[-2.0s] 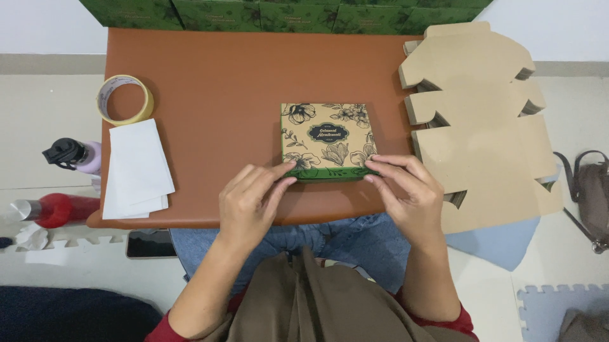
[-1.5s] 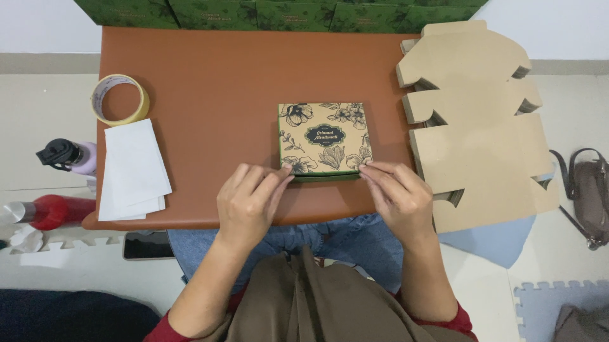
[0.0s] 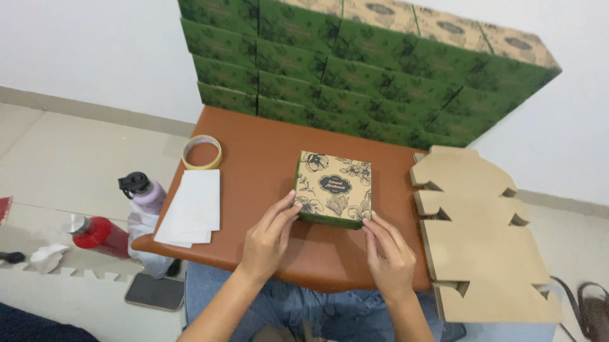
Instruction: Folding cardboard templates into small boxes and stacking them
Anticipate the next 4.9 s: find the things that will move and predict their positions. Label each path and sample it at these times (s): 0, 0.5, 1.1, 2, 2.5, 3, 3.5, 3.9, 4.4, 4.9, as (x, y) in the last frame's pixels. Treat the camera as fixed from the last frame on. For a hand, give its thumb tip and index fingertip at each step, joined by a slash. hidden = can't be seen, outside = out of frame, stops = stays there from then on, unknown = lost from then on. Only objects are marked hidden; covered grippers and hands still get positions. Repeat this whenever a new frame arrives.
floral green and kraft cardboard box: (334, 188) outside outside outside outside hidden hidden hidden hidden hidden
left hand: (293, 217)/(300, 206) (166, 20)/outside outside (195, 1)/outside (332, 240)/(338, 224) (344, 250)/(350, 227) (451, 319)/(463, 287) (456, 322)/(464, 292) (455, 320)/(456, 296) (445, 320)/(453, 295)
right hand: (368, 229)/(365, 221) (278, 67)/(275, 31) outside (277, 85)/(276, 54) (345, 248)/(345, 228) (352, 260)/(353, 239) (524, 311)/(519, 291) (539, 323)/(544, 290) stops

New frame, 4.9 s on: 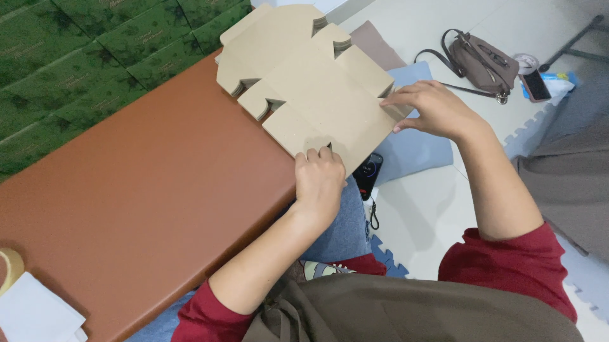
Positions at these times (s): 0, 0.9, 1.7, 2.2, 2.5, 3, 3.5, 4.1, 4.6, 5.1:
die-cut cardboard box template with green print: (310, 92) (310, 92) (303, 89) (162, 201) (150, 202) (152, 194) (142, 193) (159, 196) (165, 210) (168, 196)
left hand: (340, 187)/(327, 166) (341, 192)/(327, 170) (301, 160)/(316, 149) (157, 314)/(168, 287) (150, 282)/(147, 285) (143, 263)/(126, 246) (119, 268)/(113, 251) (192, 287)/(151, 246) (131, 269)/(119, 269) (131, 244)/(101, 240)
right hand: (393, 131)/(384, 105) (393, 132)/(385, 106) (387, 122)/(378, 116) (249, 233)/(238, 232) (232, 219)/(220, 219) (220, 211)/(195, 206) (155, 289)/(128, 253) (258, 239)/(228, 196) (250, 189)/(248, 183) (199, 209)/(186, 179)

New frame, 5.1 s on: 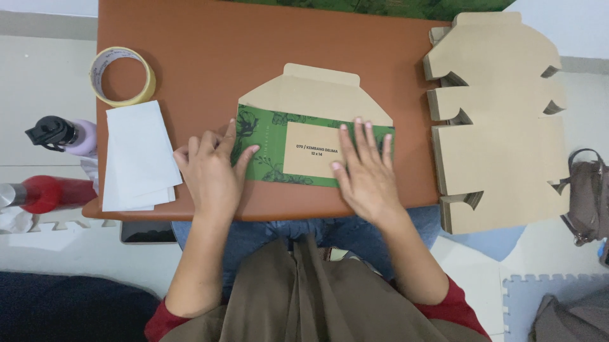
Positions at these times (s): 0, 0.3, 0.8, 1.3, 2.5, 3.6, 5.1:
die-cut cardboard box template with green print: (314, 131) (317, 134) (317, 133) (305, 158) (312, 157) (316, 161) (296, 151)
left hand: (254, 149)/(234, 126) (244, 153)/(233, 128) (243, 148)/(235, 124) (319, 176)/(296, 131) (328, 177)/(318, 131) (293, 191)/(277, 153) (285, 192)/(268, 150)
right hand: (334, 164)/(341, 129) (249, 164)/(249, 123) (357, 166)/(371, 129) (319, 214)/(347, 190) (336, 157)/(352, 122) (409, 152)/(408, 133) (355, 171)/(355, 158)

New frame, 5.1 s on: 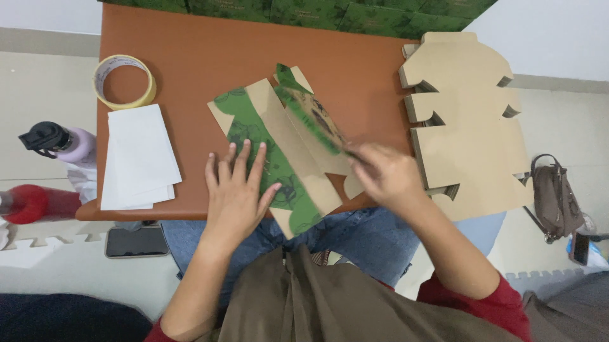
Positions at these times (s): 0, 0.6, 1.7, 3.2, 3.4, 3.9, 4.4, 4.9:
die-cut cardboard box template with green print: (290, 147) (317, 96) (312, 124) (288, 127) (287, 126) (302, 134) stops
left hand: (280, 186)/(264, 146) (308, 177)/(301, 127) (322, 220)/(330, 189) (334, 194)/(334, 161) (336, 194)/(330, 165) (333, 211)/(334, 182) stops
right hand: (345, 164)/(344, 153) (367, 79)/(391, 33) (394, 214)/(419, 186) (357, 193)/(342, 171) (353, 169)/(334, 144) (333, 149)/(332, 133) (338, 153)/(342, 125) (335, 115)/(336, 96)

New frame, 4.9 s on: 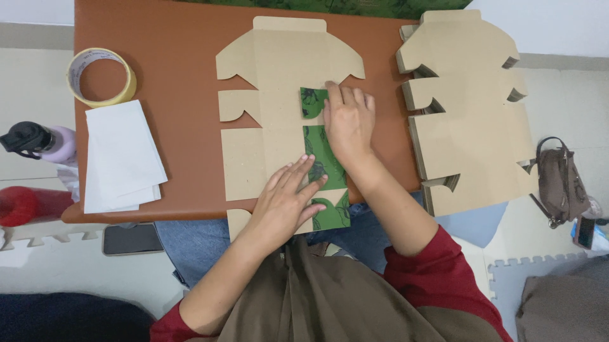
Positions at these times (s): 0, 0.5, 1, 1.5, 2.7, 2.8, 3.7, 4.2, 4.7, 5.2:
die-cut cardboard box template with green print: (290, 128) (288, 129) (288, 127) (290, 128) (304, 118) (305, 118) (318, 119) (320, 116) (311, 127) (312, 128)
left hand: (325, 207)/(327, 178) (325, 206)/(327, 179) (324, 207)/(324, 179) (326, 209)/(327, 180) (286, 248)/(257, 222) (303, 249)/(279, 212) (294, 209)/(301, 185) (303, 188)/(299, 153) (296, 157)/(285, 130) (299, 155)/(279, 112)
right hand: (328, 104)/(328, 84) (330, 99)/(324, 72) (300, 52)/(312, 24) (314, 149)/(322, 111) (330, 219)/(339, 165) (331, 220)/(340, 166) (330, 218)/(341, 166) (329, 219)/(338, 168) (342, 233)/(339, 181) (343, 232)/(340, 182)

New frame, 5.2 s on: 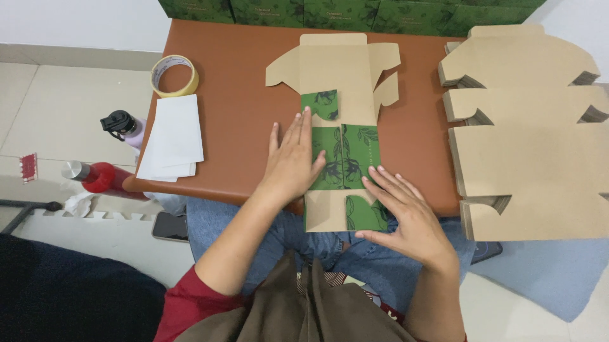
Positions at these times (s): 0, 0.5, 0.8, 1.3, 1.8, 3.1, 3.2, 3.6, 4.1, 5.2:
die-cut cardboard box template with green print: (338, 126) (338, 127) (340, 126) (340, 130) (330, 123) (318, 138) (316, 138) (315, 139) (319, 139) (336, 123)
left hand: (324, 155)/(309, 111) (326, 131)/(315, 99) (326, 131)/(313, 85) (324, 75)/(322, 56) (272, 101)/(262, 90) (350, 185)/(358, 184) (354, 184)/(359, 184) (361, 185)/(362, 191) (360, 186)/(358, 196) (288, 151)/(299, 146)
right hand: (360, 239)/(361, 183) (360, 240)/(361, 184) (360, 239)/(363, 184) (357, 239)/(360, 183) (441, 185)/(458, 154) (409, 190)/(408, 186) (405, 190)/(404, 189) (398, 189)/(397, 190) (392, 192)/(396, 194) (423, 196)/(423, 192)

